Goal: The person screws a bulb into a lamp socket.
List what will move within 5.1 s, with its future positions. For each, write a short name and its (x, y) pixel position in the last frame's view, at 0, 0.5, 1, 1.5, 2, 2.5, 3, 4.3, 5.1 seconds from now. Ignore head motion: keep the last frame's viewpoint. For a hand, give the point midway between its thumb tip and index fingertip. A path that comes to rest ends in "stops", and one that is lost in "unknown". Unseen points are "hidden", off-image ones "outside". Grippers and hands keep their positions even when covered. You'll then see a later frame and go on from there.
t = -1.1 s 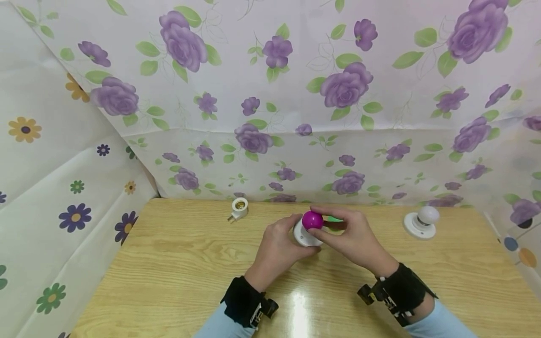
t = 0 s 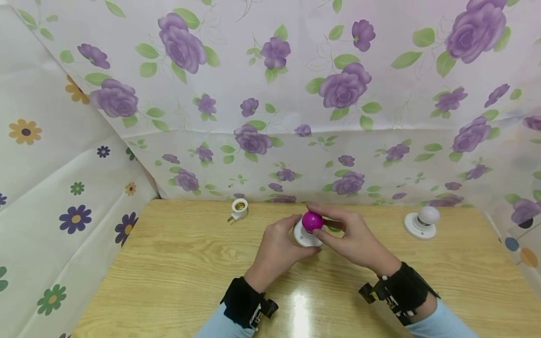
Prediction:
magenta light bulb: (313, 222) (312, 222) (313, 221) (314, 223) (314, 223) (314, 222) (316, 221) (306, 213) (312, 226)
right hand: (308, 219) (308, 220) (308, 220) (306, 220) (307, 222) (308, 223) (309, 221) (312, 226) (309, 235)

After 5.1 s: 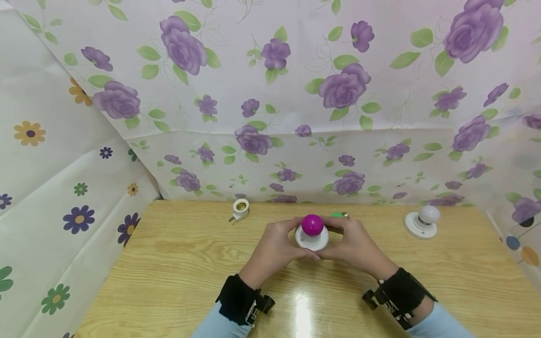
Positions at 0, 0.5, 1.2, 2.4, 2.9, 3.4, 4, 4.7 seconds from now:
magenta light bulb: (313, 225) (324, 216) (372, 198) (385, 211) (388, 215) stops
white round-base lamp socket: (312, 239) (322, 230) (365, 210) (382, 224) (382, 225) stops
left hand: (311, 235) (303, 222) (280, 216) (282, 223) (282, 224) (265, 210) (237, 205) (242, 215)
right hand: (309, 235) (322, 228) (363, 212) (375, 224) (375, 228) (381, 216) (345, 229) (343, 233)

